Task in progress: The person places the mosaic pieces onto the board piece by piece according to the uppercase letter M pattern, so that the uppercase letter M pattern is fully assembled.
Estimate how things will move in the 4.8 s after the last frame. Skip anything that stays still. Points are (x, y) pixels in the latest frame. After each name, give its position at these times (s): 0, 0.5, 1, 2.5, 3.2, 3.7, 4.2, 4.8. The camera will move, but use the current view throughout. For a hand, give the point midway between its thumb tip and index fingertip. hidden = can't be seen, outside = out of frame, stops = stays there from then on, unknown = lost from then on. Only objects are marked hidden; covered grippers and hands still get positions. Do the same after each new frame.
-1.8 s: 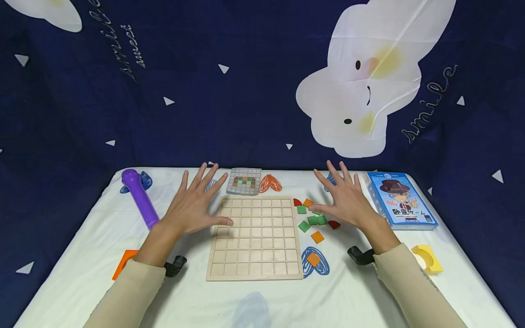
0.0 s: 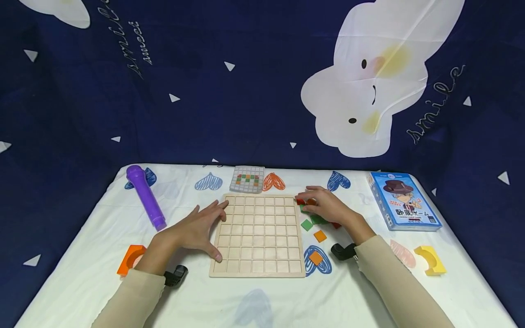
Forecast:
red quarter-circle tile: (300, 201) (300, 202) (300, 201) (294, 200) (270, 210) (248, 214) (240, 219) (238, 220)
right hand: (294, 204) (293, 204) (292, 203) (285, 203) (259, 214) (240, 218) (232, 222) (231, 223)

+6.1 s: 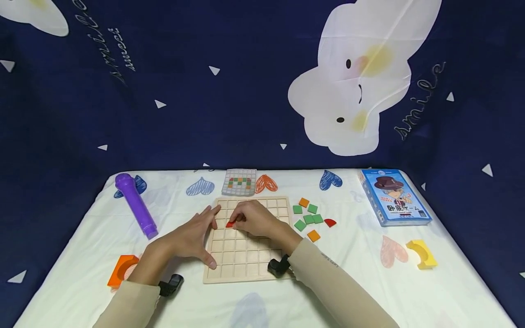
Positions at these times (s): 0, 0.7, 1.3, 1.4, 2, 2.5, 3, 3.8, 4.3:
green square tile: (298, 210) (298, 210) (298, 210) (298, 210) (298, 210) (297, 210) (297, 211) (291, 205) (268, 216)
right hand: (225, 226) (225, 227) (254, 220) (263, 219) (294, 212) (292, 213) (292, 213) (285, 207) (263, 217)

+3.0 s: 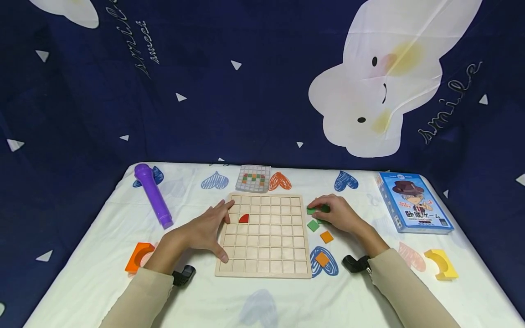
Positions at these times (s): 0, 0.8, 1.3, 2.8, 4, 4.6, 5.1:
green square tile: (311, 210) (305, 205) (282, 214) (254, 219) stops
right hand: (305, 212) (299, 206) (276, 215) (246, 223) (246, 224) (249, 220) (277, 213)

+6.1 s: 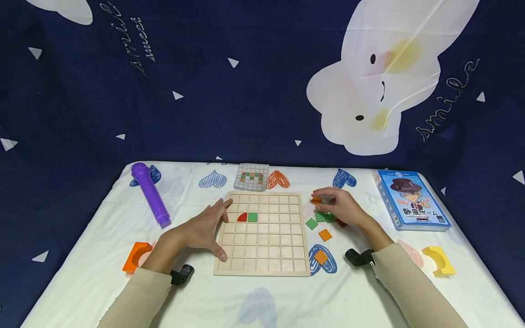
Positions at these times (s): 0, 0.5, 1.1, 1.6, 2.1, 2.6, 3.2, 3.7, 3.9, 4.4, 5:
orange square tile: (316, 201) (316, 201) (316, 202) (317, 198) (310, 197) (288, 208) (273, 216) (265, 218) stops
right hand: (309, 202) (309, 203) (309, 203) (309, 200) (303, 198) (283, 209) (266, 218) (258, 221) stops

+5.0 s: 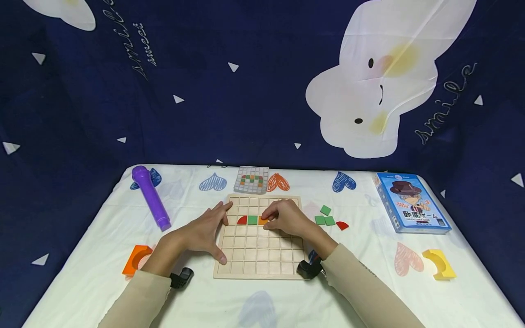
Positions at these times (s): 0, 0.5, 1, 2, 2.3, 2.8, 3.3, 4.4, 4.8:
right hand: (257, 225) (256, 224) (262, 216) (306, 211) (313, 209) (318, 214) stops

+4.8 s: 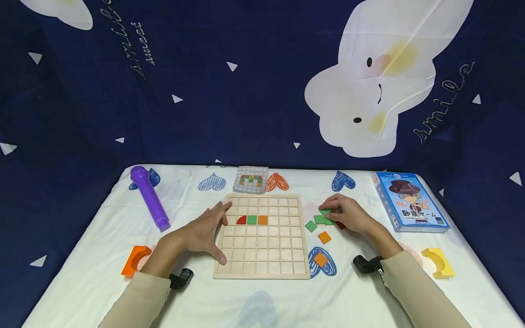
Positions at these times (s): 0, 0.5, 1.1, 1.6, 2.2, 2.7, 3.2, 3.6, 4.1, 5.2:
green square tile: (325, 212) (322, 209) (303, 206) (288, 213) (276, 220) stops
right hand: (318, 213) (314, 209) (298, 207) (283, 214) (270, 222) (268, 224) (267, 224) (267, 224) (267, 224) (291, 216)

